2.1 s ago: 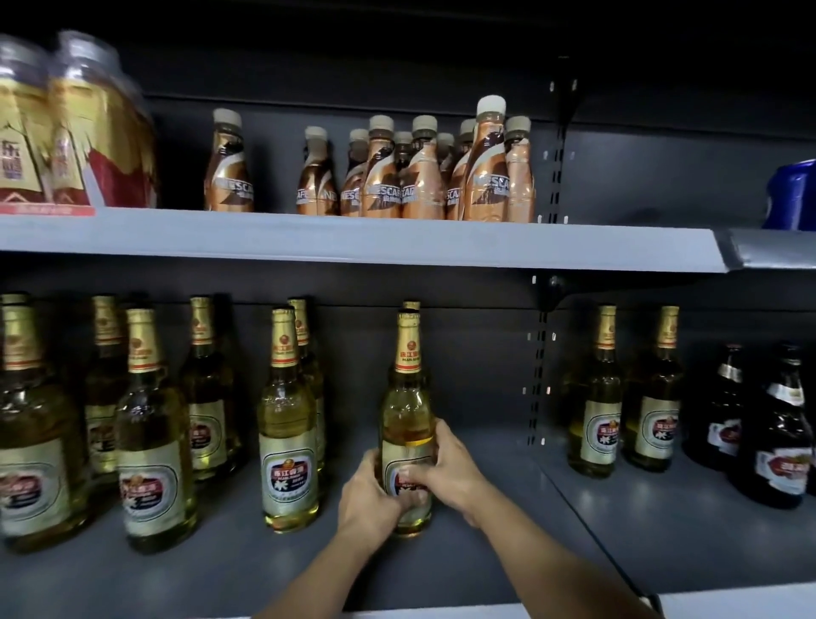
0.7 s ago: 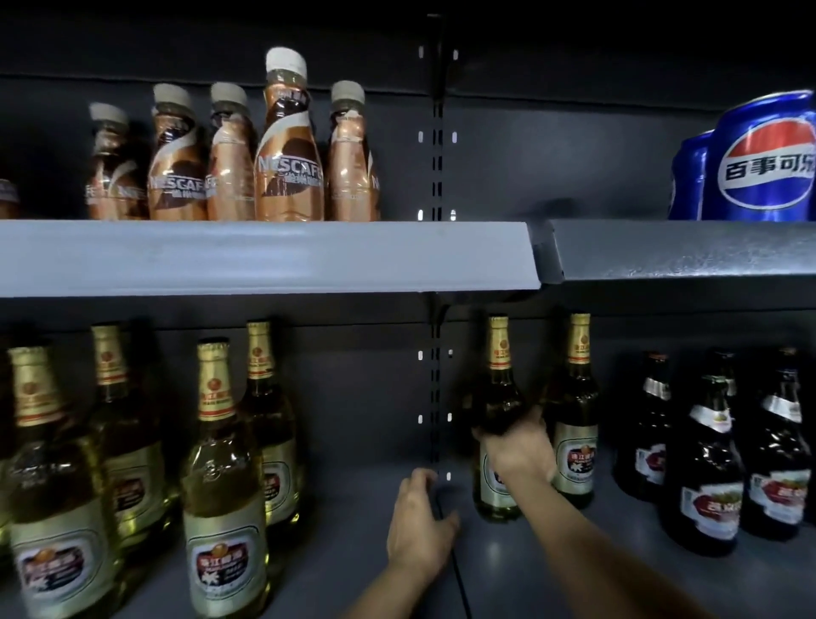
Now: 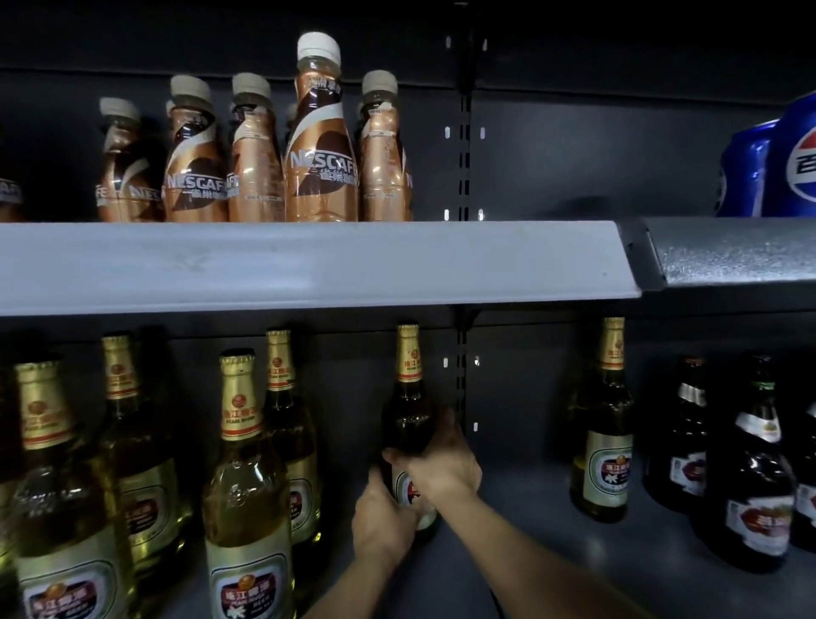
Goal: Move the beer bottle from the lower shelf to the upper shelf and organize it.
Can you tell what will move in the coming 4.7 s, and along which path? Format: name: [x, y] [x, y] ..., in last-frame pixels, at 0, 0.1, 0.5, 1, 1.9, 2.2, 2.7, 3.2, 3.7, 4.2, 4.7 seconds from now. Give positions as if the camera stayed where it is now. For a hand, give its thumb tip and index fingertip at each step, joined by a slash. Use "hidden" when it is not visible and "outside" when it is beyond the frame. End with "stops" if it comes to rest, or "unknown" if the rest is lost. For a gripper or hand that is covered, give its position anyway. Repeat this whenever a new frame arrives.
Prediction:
gold-neck clear beer bottle: [604, 431] [604, 431] [609, 424] [597, 433] [415, 490] [415, 505] stops
dark beer bottle with green cap: [755, 479] [755, 479] [755, 479] [755, 479] [755, 479] [755, 479] [755, 479] [748, 478] [607, 469] [532, 453] [527, 451]
dark beer bottle with orange cap: [683, 440] [683, 440] [683, 440] [683, 440] [683, 440] [683, 440] [683, 440] [683, 440] [683, 440] [685, 438] [641, 446]
left hand: [429, 501]/[386, 468] [428, 503]/[387, 469] [431, 503]/[383, 472] [428, 512]/[384, 493] [438, 585]/[394, 520] [437, 564]/[373, 520] [635, 541]/[616, 514] [779, 577]/[675, 498] [618, 506]/[584, 482] [568, 502]/[525, 473] [560, 500]/[517, 467]
right hand: [384, 448]/[434, 414] [385, 448]/[432, 416] [577, 414]/[634, 399] [565, 439]/[628, 404] [372, 507]/[441, 445] [440, 457]/[491, 422] [750, 462]/[804, 460] [715, 484]/[772, 450] [596, 487]/[623, 436] [660, 443]/[713, 417] [620, 452]/[660, 444]

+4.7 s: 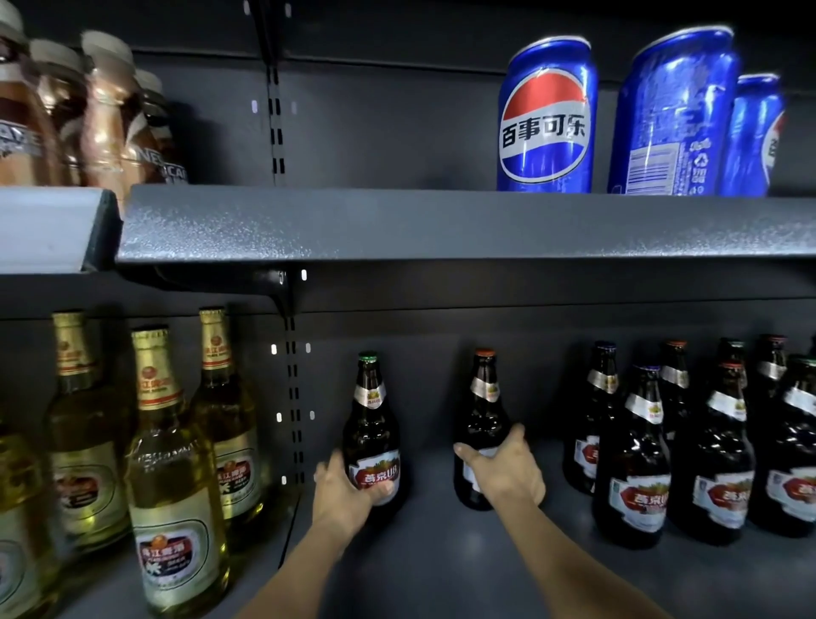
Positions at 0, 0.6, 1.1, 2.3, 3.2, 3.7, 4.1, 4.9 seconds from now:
dark beer bottle with orange cap: [482, 437] [462, 436] stops
dark beer bottle with blue cap: [636, 466] [636, 466] [641, 459] [382, 501] [372, 509] stops
dark beer bottle with blue cap: [595, 421] [595, 421] [595, 421] [595, 421] [595, 421] [603, 420] [581, 425] [559, 426]
left hand: [390, 489]/[359, 456] [392, 484]/[345, 456] [529, 479]/[509, 454] [407, 566]/[369, 511] [551, 494]/[535, 471] [567, 430]/[543, 423] [573, 435]/[560, 431] [558, 446]/[541, 442]
right hand: [456, 443]/[505, 435] [453, 436]/[502, 424] [605, 433]/[663, 410] [364, 546]/[394, 466] [604, 442]/[636, 418] [582, 433]/[628, 419] [579, 431]/[593, 428] [677, 429]/[685, 416]

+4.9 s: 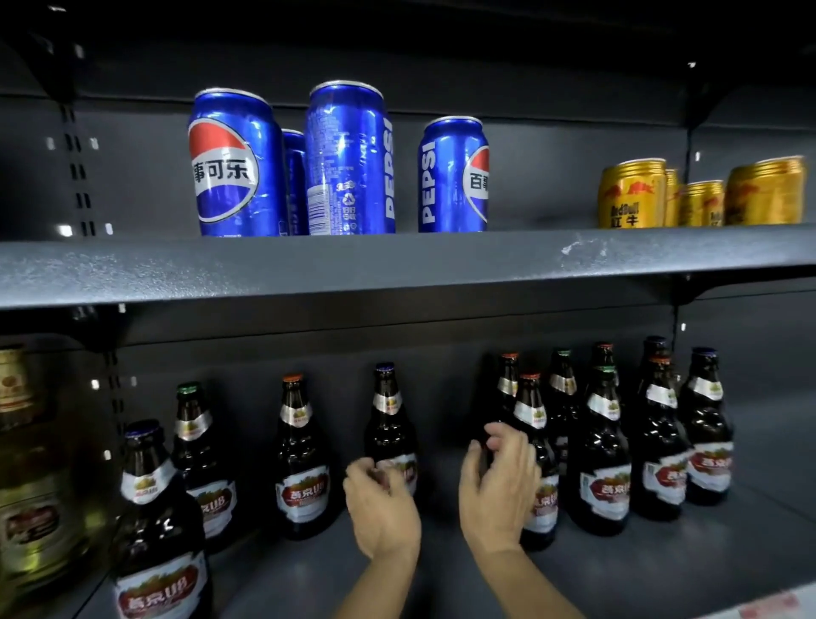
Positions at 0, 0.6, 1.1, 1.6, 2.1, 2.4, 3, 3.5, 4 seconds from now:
dark beer bottle with orange cap: [533, 466] [511, 469] [333, 504] [299, 514] stops
dark beer bottle with green cap: [602, 459] [602, 459] [602, 459] [602, 459] [602, 459] [602, 456] [530, 465] [413, 489] [415, 494]
left hand: [385, 465]/[373, 461] [517, 502]/[498, 464] [349, 544]/[307, 498] [316, 554]/[269, 508] [469, 509]/[448, 486] [578, 507]/[543, 461] [543, 527]/[468, 470] [431, 533]/[396, 492] [510, 498]/[505, 453]
right hand: [472, 442]/[482, 428] [496, 426]/[521, 402] [315, 460]/[350, 422] [274, 472]/[313, 437] [586, 447]/[621, 431] [583, 438]/[628, 406] [506, 449]/[544, 414] [380, 482]/[425, 427] [520, 395]/[540, 392]

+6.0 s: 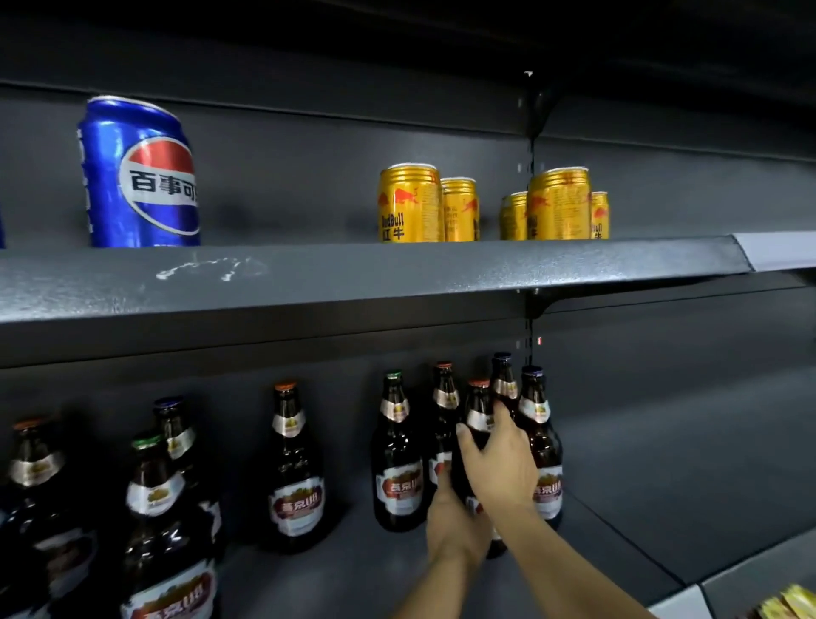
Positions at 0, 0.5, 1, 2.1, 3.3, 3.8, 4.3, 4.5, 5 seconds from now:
dark beer bottle with orange cap: [481, 472] [350, 512] [311, 520] stops
dark beer bottle with blue cap: [539, 453] [539, 453] [539, 453] [518, 464] [413, 500] stops
dark beer bottle with red cap: [444, 434] [444, 434] [444, 434] [444, 434] [444, 434] [444, 434] [460, 428] [466, 428] [486, 426]
dark beer bottle with blue cap: [505, 396] [505, 396] [505, 396] [505, 396] [505, 396] [510, 425] [514, 429] [519, 431] [548, 437]
left hand: [480, 502]/[460, 462] [368, 546]/[328, 498] [333, 560]/[282, 513] [473, 538]/[458, 498] [517, 492]/[503, 462] [487, 444]/[424, 441] [477, 440]/[423, 437] [480, 438]/[424, 422] [490, 449]/[440, 422]
right hand: [462, 420]/[495, 396] [329, 452]/[364, 415] [279, 465]/[320, 432] [495, 476]/[536, 452] [526, 408]/[553, 406] [483, 424]/[505, 427] [488, 423]/[502, 408] [496, 426]/[503, 411] [521, 435]/[526, 415]

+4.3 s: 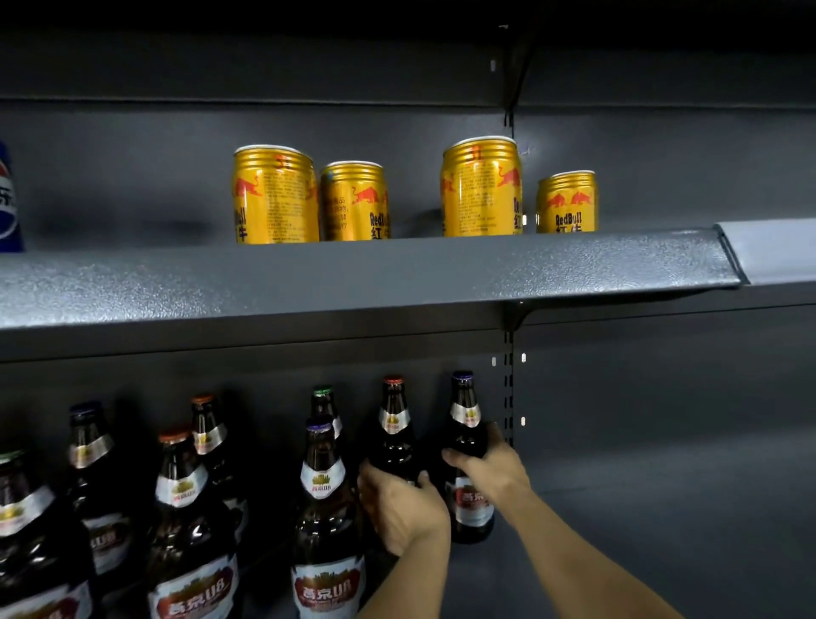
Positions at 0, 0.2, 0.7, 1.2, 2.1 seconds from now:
dark beer bottle with red cap: [395, 459] [400, 460] [421, 460] stops
dark beer bottle with blue cap: [467, 465] [472, 468] [496, 483] [455, 530] [442, 513]
left hand: [425, 473]/[364, 462] [430, 470]/[369, 445] [440, 485]/[389, 446] [472, 578]/[421, 511] [460, 589]/[420, 527]
right hand: [441, 453]/[468, 435] [450, 458]/[468, 439] [472, 474]/[487, 449] [437, 524]/[450, 484] [446, 559]/[464, 525]

